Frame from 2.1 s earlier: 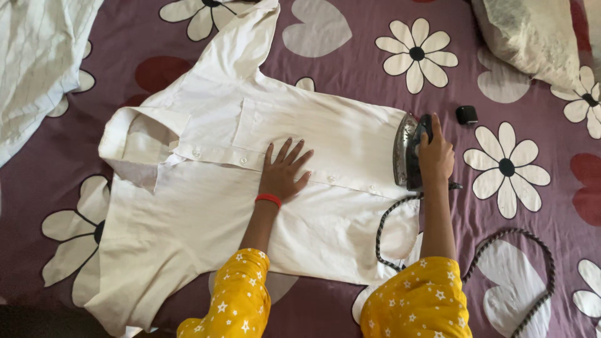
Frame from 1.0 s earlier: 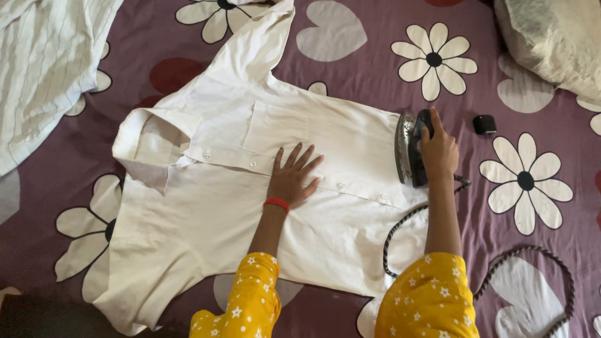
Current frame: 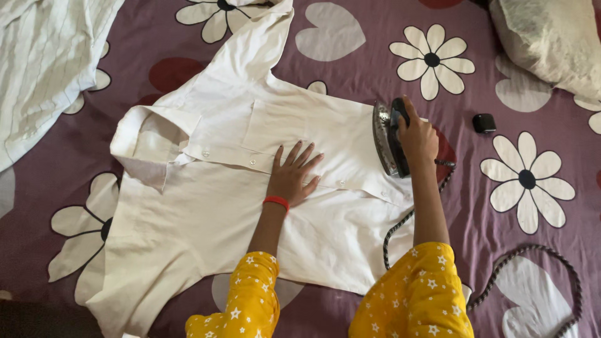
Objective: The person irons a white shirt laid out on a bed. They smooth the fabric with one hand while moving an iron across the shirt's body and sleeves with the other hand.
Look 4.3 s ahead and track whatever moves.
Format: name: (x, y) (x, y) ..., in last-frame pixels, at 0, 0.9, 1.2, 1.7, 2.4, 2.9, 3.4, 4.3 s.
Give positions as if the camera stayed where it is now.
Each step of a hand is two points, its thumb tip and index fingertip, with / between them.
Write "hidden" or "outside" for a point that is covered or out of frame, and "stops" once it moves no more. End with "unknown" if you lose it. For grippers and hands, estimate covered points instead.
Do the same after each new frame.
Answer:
black and silver iron: (393, 138) (428, 168) (457, 168) (497, 188) (574, 225) (455, 222) (530, 217) (409, 166)
plain white button-up shirt: (269, 181) (269, 181) (269, 181) (269, 181) (300, 185) (309, 186) (305, 177) (296, 183)
left hand: (318, 179)/(323, 155) (386, 200)/(388, 174) (401, 205)/(406, 177) outside/(463, 329) (439, 328)/(467, 332) (396, 279)/(403, 257) (468, 302)/(480, 272) (351, 171)/(351, 166)
right hand: (398, 121)/(406, 98) (437, 151)/(446, 127) (471, 158)/(481, 131) outside (595, 223)/outside (468, 209)/(473, 175) (540, 207)/(552, 170) (413, 150)/(415, 123)

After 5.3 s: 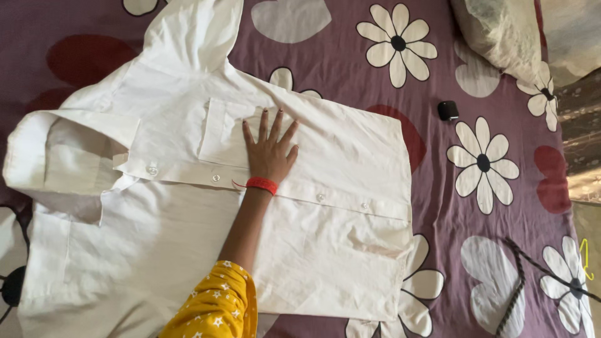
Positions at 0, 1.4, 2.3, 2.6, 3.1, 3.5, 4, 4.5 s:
black and silver iron: hidden (343, 150) (354, 155) (352, 148) (347, 150) (354, 149) (358, 159) (377, 166)
left hand: (296, 147)/(296, 120) (299, 147)/(278, 109) (295, 147)/(282, 113) (290, 146)/(276, 111) (283, 147)/(266, 114) stops
right hand: (494, 185)/(512, 160) (351, 131)/(358, 103) (363, 167)/(371, 126) (367, 161)/(367, 122) (355, 162)/(360, 125) (364, 163)/(369, 127) (371, 169)/(378, 132) (391, 175)/(400, 139)

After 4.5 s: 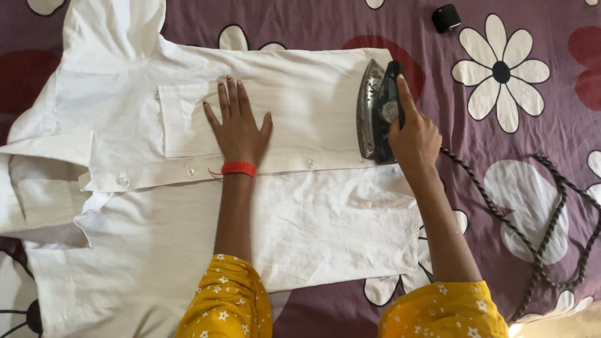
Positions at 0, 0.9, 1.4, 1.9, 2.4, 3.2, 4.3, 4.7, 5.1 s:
black and silver iron: (380, 112) (376, 104) (310, 97) (299, 93) (282, 96) (270, 113) (334, 108) (347, 111) (357, 113)
left hand: (267, 114)/(237, 82) (266, 112)/(235, 78) (271, 111)/(238, 76) (271, 112)/(235, 77) (266, 114)/(228, 79) (242, 107)/(218, 74) stops
right hand: (398, 117)/(402, 72) (393, 110)/(393, 66) (333, 103)/(314, 60) (322, 94)/(303, 52) (305, 95)/(281, 57) (294, 113)/(266, 72) (352, 111)/(349, 66) (367, 112)/(367, 66) (375, 118)/(378, 71)

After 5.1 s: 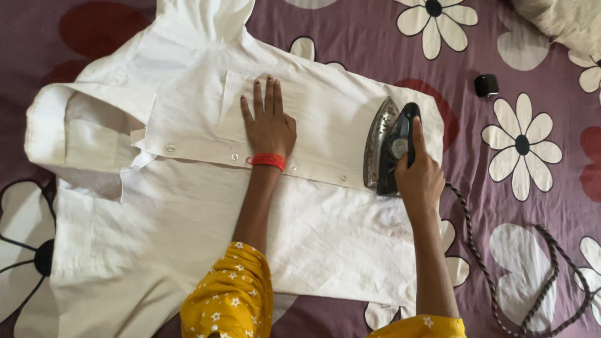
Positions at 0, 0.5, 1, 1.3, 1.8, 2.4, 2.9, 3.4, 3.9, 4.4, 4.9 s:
black and silver iron: (391, 147) (410, 146) (424, 148) (429, 135) (428, 121) (285, 111) (301, 84) (310, 85) (269, 127) (267, 105) (272, 97)
left hand: (283, 116)/(275, 81) (283, 115)/(274, 80) (283, 111)/(275, 78) (282, 106)/(273, 72) (235, 108)/(212, 72) (256, 131)/(198, 70) (256, 132)/(198, 69) (255, 130)/(196, 68) (250, 134)/(185, 69) (252, 131)/(181, 67) (255, 133)/(185, 69)
right hand: (406, 156)/(420, 115) (428, 151)/(443, 114) (443, 154)/(461, 116) (444, 140)/(463, 103) (440, 132)/(468, 98) (311, 110)/(296, 69) (320, 89)/(321, 42) (328, 91)/(333, 44) (301, 125)/(275, 88) (293, 102)/(276, 56) (298, 100)/(283, 52)

